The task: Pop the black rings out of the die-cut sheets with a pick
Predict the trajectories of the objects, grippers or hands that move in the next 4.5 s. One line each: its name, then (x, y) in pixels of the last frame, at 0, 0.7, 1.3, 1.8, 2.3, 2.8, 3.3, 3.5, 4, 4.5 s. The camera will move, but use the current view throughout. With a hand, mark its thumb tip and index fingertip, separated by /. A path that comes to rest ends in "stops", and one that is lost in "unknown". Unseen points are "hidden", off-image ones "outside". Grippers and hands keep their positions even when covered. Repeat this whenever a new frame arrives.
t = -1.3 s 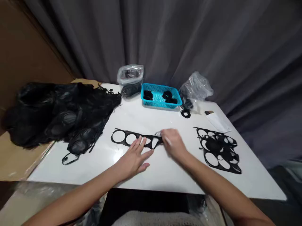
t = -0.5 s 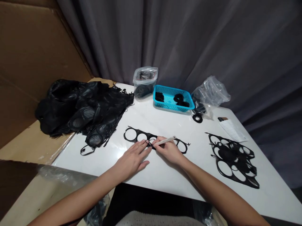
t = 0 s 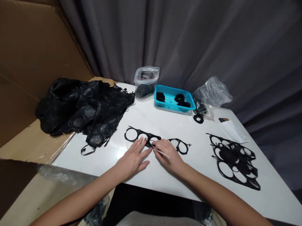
white pick tool: (161, 152) (157, 128) (152, 138) (150, 143) (176, 119) (212, 114) (204, 146) (201, 151) (198, 151) (218, 127)
bunch of thin black rings: (151, 133) (145, 132) hidden hidden (159, 126) (194, 117) (196, 117) stops
left hand: (147, 160)/(152, 149) (139, 157)/(140, 145) (138, 158)/(140, 147) (137, 157)/(140, 147) (133, 149)/(135, 140) (128, 129)/(133, 130) (151, 139)/(156, 139) (174, 157)/(181, 151) (178, 159)/(181, 150) (180, 163)/(187, 157)
right hand: (155, 151)/(152, 153) (148, 133)/(149, 136) (143, 142)/(143, 145) (147, 139)/(144, 140) (165, 122)/(171, 125) (197, 113)/(203, 115) (190, 146)/(191, 150) (189, 148)/(190, 154) (187, 149)/(187, 153) (209, 125)/(207, 127)

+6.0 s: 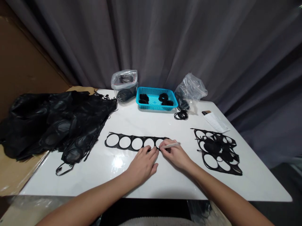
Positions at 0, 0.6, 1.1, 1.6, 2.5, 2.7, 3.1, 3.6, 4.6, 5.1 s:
white pick tool: (170, 145) (182, 117) (160, 144) (158, 146) (155, 129) (147, 144) (146, 147) (151, 126) (134, 144) (129, 163)
single-row black die-cut strip: (142, 143) (142, 143) (142, 145) (142, 145) (142, 146) (141, 146) (141, 146) (139, 144) (137, 148) (137, 148)
bunch of thin black rings: hidden (172, 121) hidden hidden (142, 135) (142, 133) (143, 131) (143, 128) hidden hidden
left hand: (156, 163)/(160, 152) (155, 165)/(161, 154) (145, 165)/(147, 153) (145, 165)/(147, 152) (136, 166)/(141, 155) (134, 165)/(137, 154) (134, 165)/(136, 154) (134, 165)/(136, 155) (123, 164)/(124, 153) (122, 163)/(124, 153)
right hand: (162, 148)/(162, 151) (174, 119)/(175, 122) (151, 149)/(150, 152) (150, 149)/(150, 152) (146, 134)/(148, 138) (138, 150)/(139, 153) (138, 151)/(138, 154) (150, 128)/(148, 130) (125, 150)/(124, 153) (123, 157)/(120, 157)

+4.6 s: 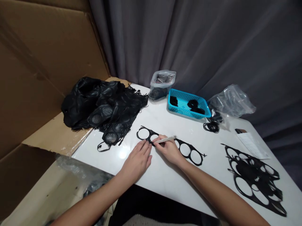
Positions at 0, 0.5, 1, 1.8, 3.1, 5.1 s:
white pick tool: (165, 139) (158, 156) (195, 121) (233, 127) (226, 91) (290, 165)
single-row black die-cut strip: (168, 144) (168, 144) (169, 141) (181, 145) (166, 138) hidden
bunch of thin black rings: hidden hidden (175, 126) (204, 137) (199, 97) hidden
left hand: (151, 155)/(152, 145) (151, 154)/(153, 145) (150, 150)/(150, 152) (204, 134)/(209, 136) (165, 141)/(174, 134) (129, 121)/(126, 117)
right hand: (156, 142)/(154, 145) (153, 148)/(150, 148) (184, 121)/(187, 126) (219, 130)/(221, 132) (207, 94)/(213, 97) (264, 154)/(269, 167)

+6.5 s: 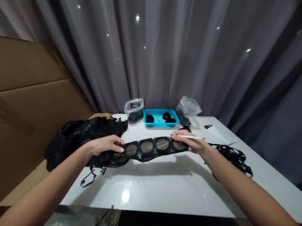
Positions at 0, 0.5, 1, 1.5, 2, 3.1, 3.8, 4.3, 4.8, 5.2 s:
white pick tool: (190, 137) (209, 145) (214, 177) (206, 157) (205, 160) (194, 146) (190, 158) (187, 145) (183, 146) (183, 146)
double-row black die-cut sheet: (146, 151) (156, 150) (158, 158) stops
left hand: (126, 152)/(124, 152) (133, 145)/(131, 146) (137, 171)/(139, 169) (184, 177)/(189, 166) (183, 179)/(190, 169) (183, 167)/(185, 155) (181, 167)/(185, 155) (174, 168)/(175, 156) stops
right hand: (171, 137)/(176, 142) (189, 138)/(194, 142) (201, 167)/(198, 162) (192, 157)/(194, 160) (193, 162)/(197, 165) (187, 148)/(190, 151) (188, 150)/(186, 151) (179, 146)/(179, 149) (176, 149)/(178, 152) (176, 149)/(178, 153)

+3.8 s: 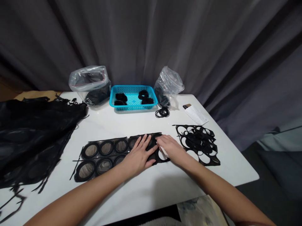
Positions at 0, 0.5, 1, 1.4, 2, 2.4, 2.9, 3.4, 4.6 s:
white pick tool: (163, 150) (161, 136) (157, 138) (156, 139) (173, 138) (163, 157) (156, 174) (150, 155) (161, 137)
bunch of dark round discs: hidden hidden hidden hidden (159, 138) (154, 143) (147, 151) (139, 159) (146, 141)
left hand: (153, 160)/(158, 146) (145, 165)/(147, 150) (144, 165)/(147, 151) (143, 165)/(147, 151) (143, 176)/(148, 161) (142, 183)/(149, 167) (141, 182)/(149, 167) (130, 189)/(138, 170) (130, 187)/(136, 169)
right hand: (162, 141)/(159, 142) (152, 139)/(151, 142) (148, 143)/(150, 147) (148, 144)/(150, 147) (162, 138)/(161, 141) (152, 161)/(153, 166) (152, 165)/(148, 166) (143, 156)/(141, 159) (148, 139)/(147, 142)

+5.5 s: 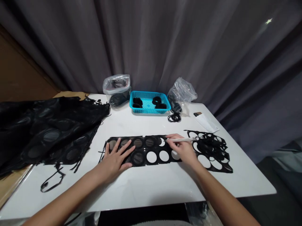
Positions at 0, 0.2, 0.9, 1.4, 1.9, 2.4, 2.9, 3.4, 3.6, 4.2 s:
white pick tool: (183, 139) (166, 140) (166, 147) (160, 143) (160, 139) (155, 154) (149, 141) (147, 141) (146, 141) (149, 130)
bunch of dark round discs: (165, 141) (182, 144) stops
small stack of dark discs: hidden hidden hidden hidden hidden hidden (136, 146) (135, 149) (135, 149) (137, 135)
left hand: (132, 161)/(136, 147) (141, 160)/(143, 146) (146, 162)/(150, 149) (145, 162)/(150, 149) (145, 163)/(150, 150) (145, 163)/(150, 150) (135, 167)/(138, 153) (133, 167)/(137, 154) (133, 167)/(137, 154) (128, 167)/(130, 151)
right hand: (170, 139)/(170, 143) (157, 143)/(157, 147) (160, 147)/(157, 148) (152, 144)/(151, 147) (150, 143)/(151, 147) (153, 145)/(150, 147) (141, 143)/(139, 145) (138, 146)/(139, 150) (138, 146)/(138, 149) (141, 131)/(140, 134)

